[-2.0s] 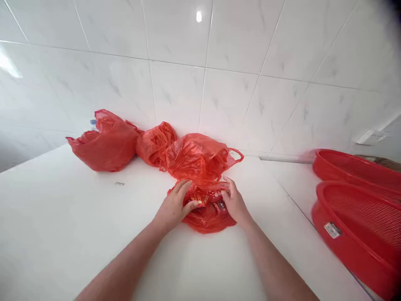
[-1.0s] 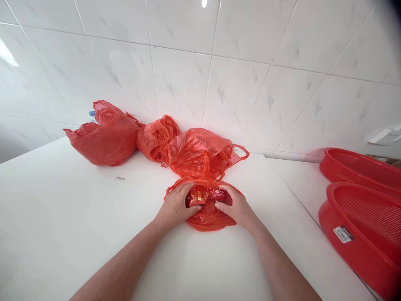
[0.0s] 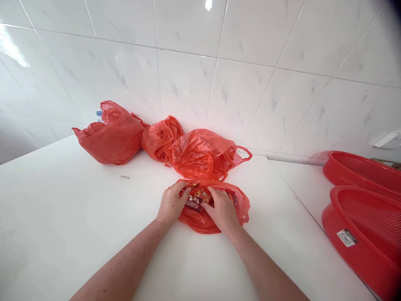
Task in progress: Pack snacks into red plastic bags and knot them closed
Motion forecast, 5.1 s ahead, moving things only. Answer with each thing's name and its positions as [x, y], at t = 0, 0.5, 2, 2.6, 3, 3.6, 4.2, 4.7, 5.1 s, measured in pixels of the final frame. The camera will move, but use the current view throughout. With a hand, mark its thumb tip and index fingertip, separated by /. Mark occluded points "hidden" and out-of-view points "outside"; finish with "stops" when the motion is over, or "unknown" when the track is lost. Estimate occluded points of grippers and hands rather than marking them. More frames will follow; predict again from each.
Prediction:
red and yellow snack packet: [203, 195] [209, 197] [215, 203] [215, 203] [215, 203] [218, 204] [215, 208] stops
red snack packet with gold lettering: hidden [194, 191] [199, 202] [200, 203] [200, 204] [202, 206] stops
left hand: [188, 188]/[191, 189] [183, 198]/[188, 195] [180, 183]/[179, 174] [200, 216]/[207, 195] [196, 207]/[201, 196] [191, 201]/[200, 200] [188, 203]/[205, 191] [189, 204]/[205, 191] [193, 204]/[206, 190]
right hand: [204, 201]/[206, 187] [218, 195]/[213, 185] [251, 184]/[253, 176] [222, 208]/[219, 191] [236, 207]/[228, 198] [237, 196]/[230, 187] [224, 194]/[215, 193] [231, 196]/[228, 195] [238, 187]/[234, 197]

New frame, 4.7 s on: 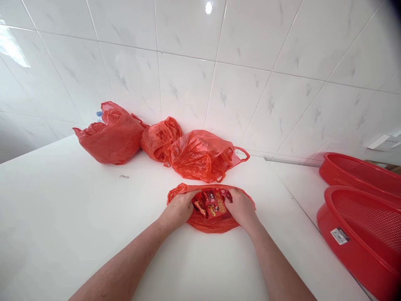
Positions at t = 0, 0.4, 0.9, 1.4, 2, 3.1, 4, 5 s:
red polka-dot snack packet: [226, 195] [225, 192] [209, 204] [210, 201] [224, 191] hidden hidden [224, 189]
red and yellow snack packet: [216, 207] [216, 207] [216, 207] [216, 207] [216, 207] [215, 205] [221, 198] [212, 201]
left hand: [187, 204]/[203, 190] [191, 203]/[204, 190] [210, 209]/[212, 201] [203, 203]/[207, 197] [192, 200]/[202, 194] [197, 212]/[205, 194] [194, 196]/[198, 201] [194, 195]/[199, 192]
right hand: [228, 195]/[226, 195] [235, 186]/[232, 196] [216, 195]/[211, 202] [216, 197]/[217, 203] [227, 193]/[224, 188] [210, 215]/[211, 198] [230, 196]/[224, 191] [214, 204]/[216, 196]

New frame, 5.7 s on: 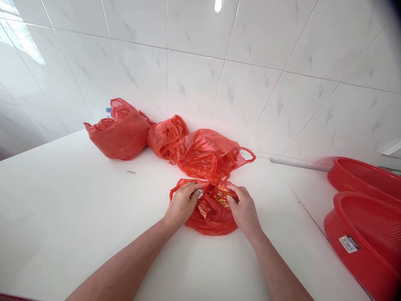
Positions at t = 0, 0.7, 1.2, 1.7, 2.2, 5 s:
red snack packet with gold lettering: [205, 210] [205, 203] [217, 201] [211, 203] [214, 201] [211, 205]
dark maroon snack packet: [200, 193] [204, 190] [207, 191] [211, 191] stops
left hand: [197, 191]/[204, 189] [196, 194]/[204, 182] [204, 198]/[210, 188] [208, 203]/[205, 205] [202, 195]/[203, 188] unknown
right hand: [231, 196]/[226, 187] [214, 208]/[206, 203] [225, 197]/[220, 192] [217, 201]/[216, 193] [224, 199]/[221, 192] [237, 199]/[245, 202]

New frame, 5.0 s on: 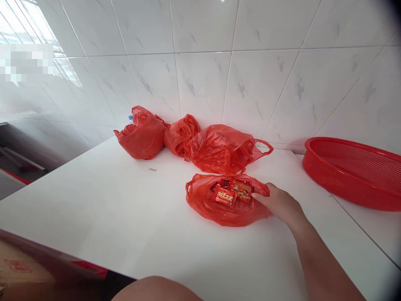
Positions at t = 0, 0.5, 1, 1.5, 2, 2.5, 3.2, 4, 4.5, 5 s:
red plastic bag with snacks: [227, 206] [231, 206] [242, 188] [241, 190] [223, 198] [225, 191] [225, 201] [227, 199] [234, 208] [234, 210]
right hand: [254, 191]/[263, 195] [269, 200]/[269, 203] [299, 174]/[290, 175] [322, 173]/[312, 156] [242, 211]/[243, 171] [267, 178]/[263, 173] [238, 190]/[236, 181] [250, 181]/[248, 189] [228, 200]/[231, 198] [240, 188]/[235, 192]

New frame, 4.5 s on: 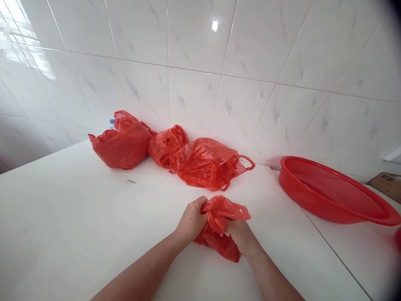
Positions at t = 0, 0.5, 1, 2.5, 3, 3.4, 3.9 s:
red plastic bag with snacks: [219, 230] [220, 232] [216, 230] [218, 206] [207, 211] [129, 184] [98, 185]
empty red plastic bag: [200, 175] [200, 175] [200, 175] [200, 175] [200, 175] [200, 175] [209, 176]
left hand: [212, 214]/[209, 213] [208, 209]/[215, 209] [202, 210]/[208, 211] [183, 190]/[184, 192] [214, 227]/[214, 205] [157, 183]/[155, 174] [208, 197]/[204, 177]
right hand: [214, 220]/[217, 218] [226, 206]/[220, 210] [220, 217]/[220, 205] [249, 197]/[249, 197] [217, 216]/[210, 209] [223, 198]/[222, 189] [221, 199]/[216, 199]

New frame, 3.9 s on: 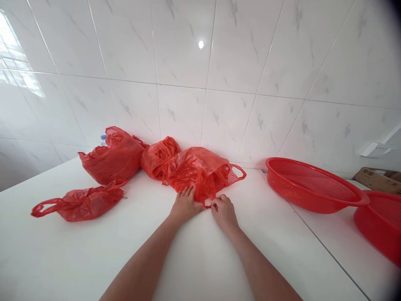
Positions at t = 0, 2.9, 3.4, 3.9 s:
empty red plastic bag: [198, 186] [205, 198] [208, 211] [217, 203]
left hand: [202, 207]/[197, 186] [200, 199]/[203, 199] unknown
right hand: [215, 207]/[210, 207] [236, 207]/[237, 206] [218, 226]/[221, 220] [250, 205]/[253, 204]

